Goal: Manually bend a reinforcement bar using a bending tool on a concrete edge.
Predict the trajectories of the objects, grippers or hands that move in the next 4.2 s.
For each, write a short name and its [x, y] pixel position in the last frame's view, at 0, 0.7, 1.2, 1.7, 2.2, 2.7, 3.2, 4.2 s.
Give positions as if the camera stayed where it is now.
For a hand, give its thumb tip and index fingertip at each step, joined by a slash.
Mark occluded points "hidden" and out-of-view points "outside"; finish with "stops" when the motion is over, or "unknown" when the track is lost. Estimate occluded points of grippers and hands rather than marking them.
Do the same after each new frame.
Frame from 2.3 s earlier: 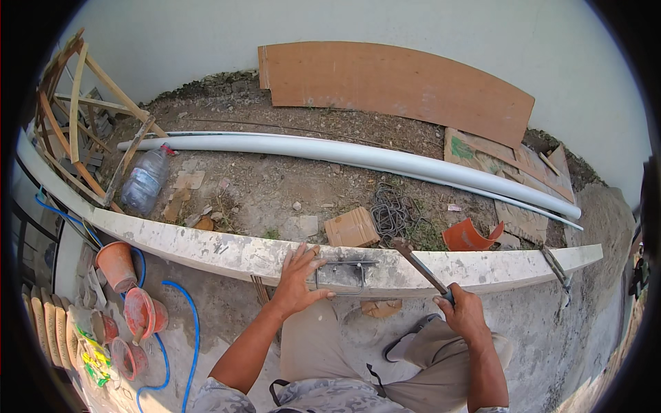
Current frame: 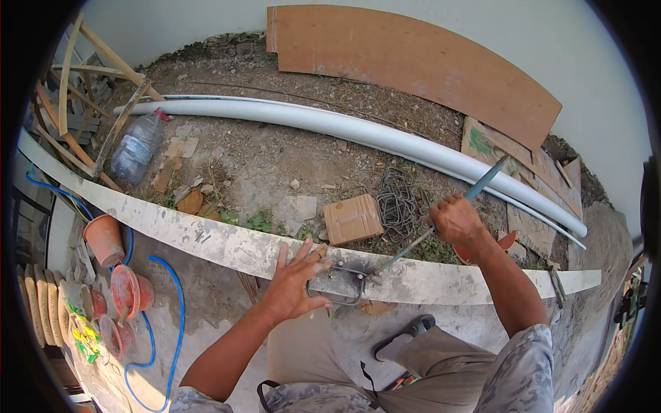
blue-handled rebar bending tool: [446, 216] [462, 253] [462, 267] [450, 327] [434, 345] [492, 339] [470, 344] [513, 342]
right hand: [431, 223]/[439, 221] [448, 254]/[455, 252] [438, 276]/[460, 268] [422, 320]/[445, 327] [413, 343]/[431, 346] [475, 333]/[488, 334] [457, 340]/[469, 341] [493, 342]/[502, 339]

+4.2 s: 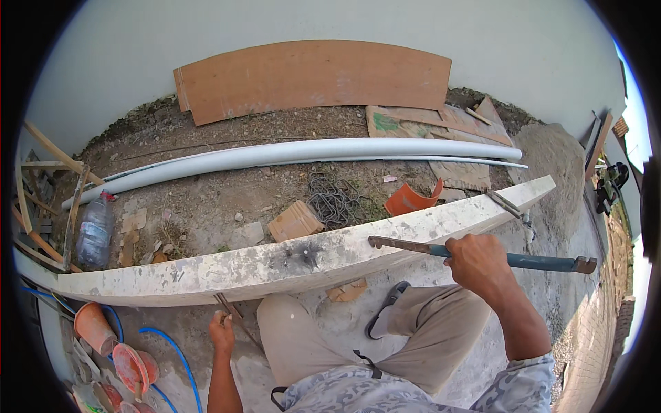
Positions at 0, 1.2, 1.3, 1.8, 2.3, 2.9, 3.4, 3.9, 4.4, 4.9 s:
blue-handled rebar bending tool: [470, 254] [468, 252] [465, 252] [401, 276] [382, 280] [367, 282] [367, 282] [416, 274] [414, 286] [414, 287]
thin steel rebar piece: [240, 324] [282, 247] [284, 249] [284, 249] [283, 250] [286, 250] [286, 250] [299, 254] stops
left hand: [229, 317]/[226, 314] [243, 248]/[245, 251] [247, 248]/[251, 251] [244, 249]/[246, 254] [245, 251]/[247, 253] [244, 251]/[248, 253] [243, 250]/[247, 254] [273, 271]/[266, 263] [281, 274]/[270, 252] [274, 265]/[274, 251]
right hand: [450, 262]/[459, 257] [454, 257]/[457, 254] [454, 260]/[460, 255] [391, 283]/[394, 273] [379, 288]/[381, 280] [366, 288]/[368, 277] [367, 289]/[370, 280] [414, 283]/[418, 283] [410, 294]/[415, 291] [410, 295]/[414, 284]

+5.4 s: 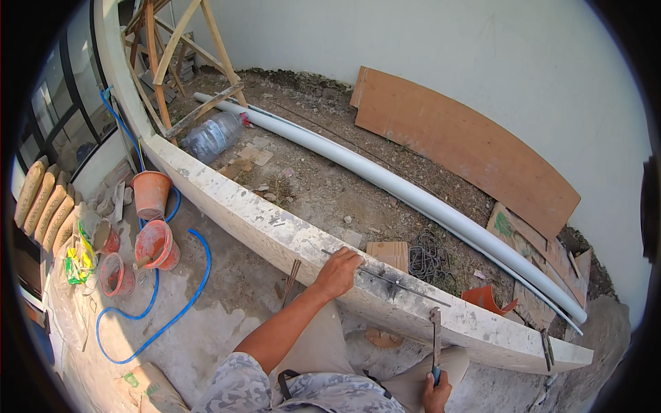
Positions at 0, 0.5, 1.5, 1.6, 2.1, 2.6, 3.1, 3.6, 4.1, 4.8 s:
blue-handled rebar bending tool: [436, 370] [437, 370] [472, 319] [473, 313] [470, 268] [452, 246] [459, 255] [445, 343] [432, 351] [425, 355]
left hand: [351, 267]/[360, 263] [357, 265]/[364, 261] [357, 264]/[359, 258] [358, 264]/[361, 255] [358, 267]/[367, 254] [359, 268]/[367, 255] [358, 266]/[365, 254] [357, 262]/[366, 249] [355, 269]/[357, 255] [369, 319]/[373, 315]
right hand: [428, 372]/[435, 369] [428, 373]/[436, 368] [460, 323]/[467, 316] [461, 318]/[469, 309] [468, 276]/[466, 266] [454, 256]/[447, 246] [452, 271]/[456, 255] [432, 338]/[446, 345] [421, 348]/[431, 349] [413, 350]/[423, 353]

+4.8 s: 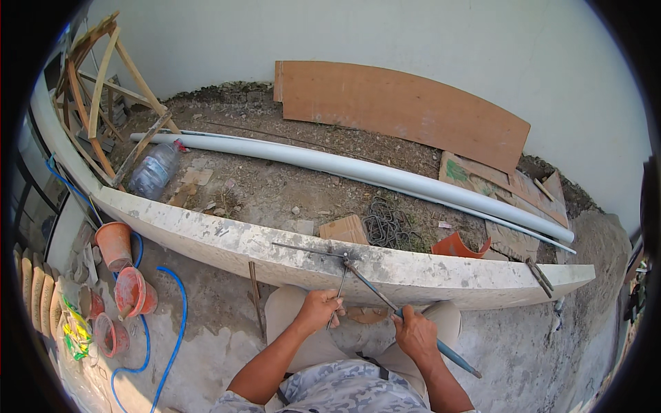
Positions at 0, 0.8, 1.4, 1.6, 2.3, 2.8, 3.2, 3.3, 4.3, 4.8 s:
blue-handled rebar bending tool: [408, 319] [427, 321] [430, 311] [435, 274] [413, 204] [405, 209] [432, 246] [433, 270] [431, 272] [418, 307]
thin steel rebar piece: [343, 258] [346, 244] [335, 256] stops
left hand: [339, 300]/[343, 295] [332, 291]/[341, 289] [319, 293]/[323, 295] [319, 292]/[320, 287] [319, 296]/[318, 296] [320, 299]/[319, 303] [319, 298]/[318, 301] stops
right hand: [393, 318]/[405, 318] [423, 327]/[429, 322] [424, 316]/[430, 307] [426, 281]/[429, 271] [414, 209]/[407, 210] [401, 217]/[400, 211] [410, 257]/[425, 248] [410, 273]/[428, 268] [410, 276]/[427, 274] [398, 300]/[415, 305]

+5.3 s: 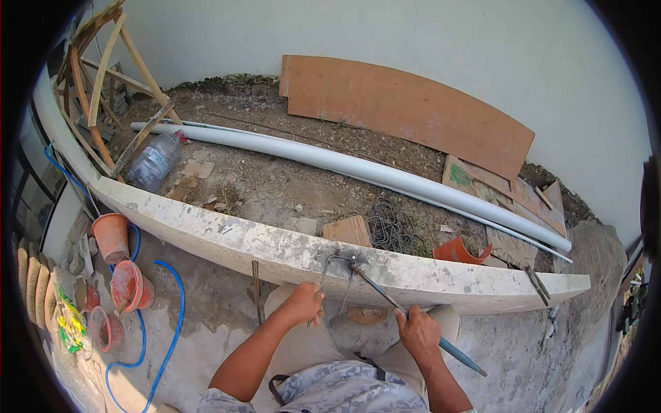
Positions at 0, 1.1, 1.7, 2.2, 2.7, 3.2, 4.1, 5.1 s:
blue-handled rebar bending tool: [414, 321] [393, 317] [418, 308] [422, 319] [420, 321] [421, 319] [441, 297] [410, 206]
thin steel rebar piece: [340, 258] [342, 256] [346, 257] [308, 246] [332, 261] stops
left hand: [323, 295]/[321, 304] [321, 293]/[324, 297] [321, 277]/[325, 262] [315, 234]/[318, 231] [346, 252]/[351, 251] [314, 258]/[303, 232] [313, 286]/[313, 254] [319, 291]/[319, 258]
right hand: [397, 311]/[412, 319] [370, 314]/[387, 315] [407, 307]/[420, 311] [414, 320]/[424, 324] [411, 320]/[422, 323] [411, 322]/[423, 323] [431, 301]/[440, 295] [408, 213]/[407, 210]

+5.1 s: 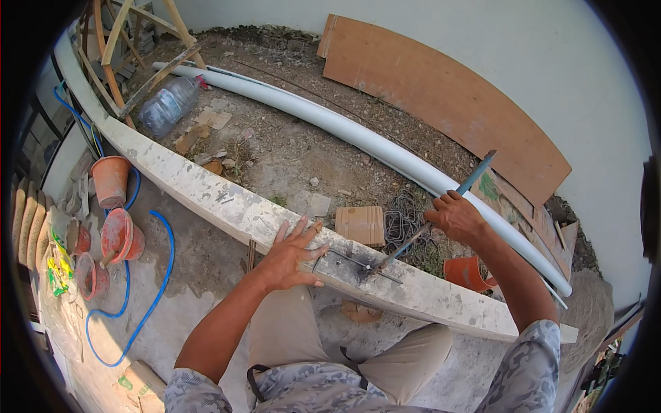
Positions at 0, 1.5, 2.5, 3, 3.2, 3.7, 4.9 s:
blue-handled rebar bending tool: [440, 216] [453, 281] [414, 339] [417, 334] [413, 337] [404, 343] [414, 339]
thin steel rebar piece: [337, 257] [342, 258] [336, 263] [336, 260] [336, 260] [337, 262] [349, 272]
left hand: [319, 288]/[327, 251] [324, 281]/[323, 241] [334, 288]/[325, 238] [331, 287]/[324, 237] [332, 286]/[324, 237] [332, 285]/[325, 236] [326, 260]/[326, 261]
right hand: [436, 223]/[436, 219] [428, 284]/[447, 281] [404, 341]/[421, 349] [408, 336]/[423, 341] [402, 338]/[417, 345] [394, 343]/[409, 350] [408, 341]/[411, 348]

